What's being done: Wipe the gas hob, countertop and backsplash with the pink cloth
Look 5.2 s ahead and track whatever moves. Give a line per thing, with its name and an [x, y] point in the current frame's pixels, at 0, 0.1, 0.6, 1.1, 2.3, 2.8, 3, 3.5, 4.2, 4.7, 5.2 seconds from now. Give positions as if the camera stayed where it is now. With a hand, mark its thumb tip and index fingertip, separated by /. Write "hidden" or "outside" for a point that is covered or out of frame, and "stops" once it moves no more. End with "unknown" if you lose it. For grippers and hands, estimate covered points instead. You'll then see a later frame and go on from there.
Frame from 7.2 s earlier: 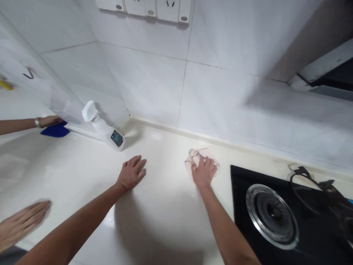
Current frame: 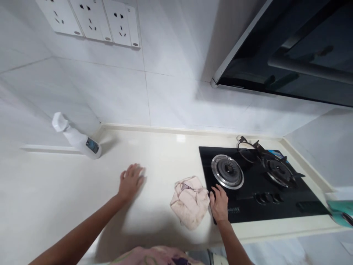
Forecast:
pink cloth: [190, 202] [190, 202] [186, 193] [229, 151] [206, 184] [245, 201] [213, 199] [208, 150] [238, 161] [245, 184] [202, 179]
left hand: [142, 177]/[142, 171] [133, 179]/[132, 172] [128, 181]/[126, 175] [128, 181]/[126, 175] [129, 179]/[126, 174] [129, 179]/[126, 174] [129, 179]/[126, 174] [128, 181]/[126, 176] [129, 179]/[126, 174] stops
right hand: [213, 193]/[212, 188] [212, 196]/[213, 192] [193, 191]/[195, 186] [232, 149]/[238, 147] [205, 194]/[206, 183] [242, 210]/[247, 201] [213, 206]/[214, 194] [205, 152]/[208, 148] [241, 164]/[240, 159] [236, 188]/[241, 183] [202, 183]/[205, 178]

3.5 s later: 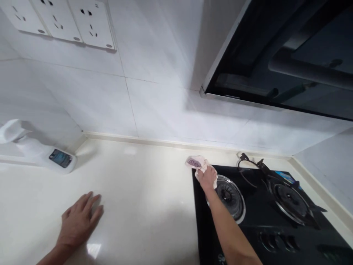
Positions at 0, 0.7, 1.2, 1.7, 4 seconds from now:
pink cloth: [202, 169] [238, 184] [247, 218] [189, 211] hidden
left hand: [97, 207]/[99, 197] [99, 205]/[98, 196] [101, 202]/[99, 194] [99, 202]/[99, 195] [81, 255]/[93, 241]
right hand: [199, 171]/[203, 166] [241, 189]/[241, 181] [235, 222]/[241, 215] [189, 216]/[194, 209] unknown

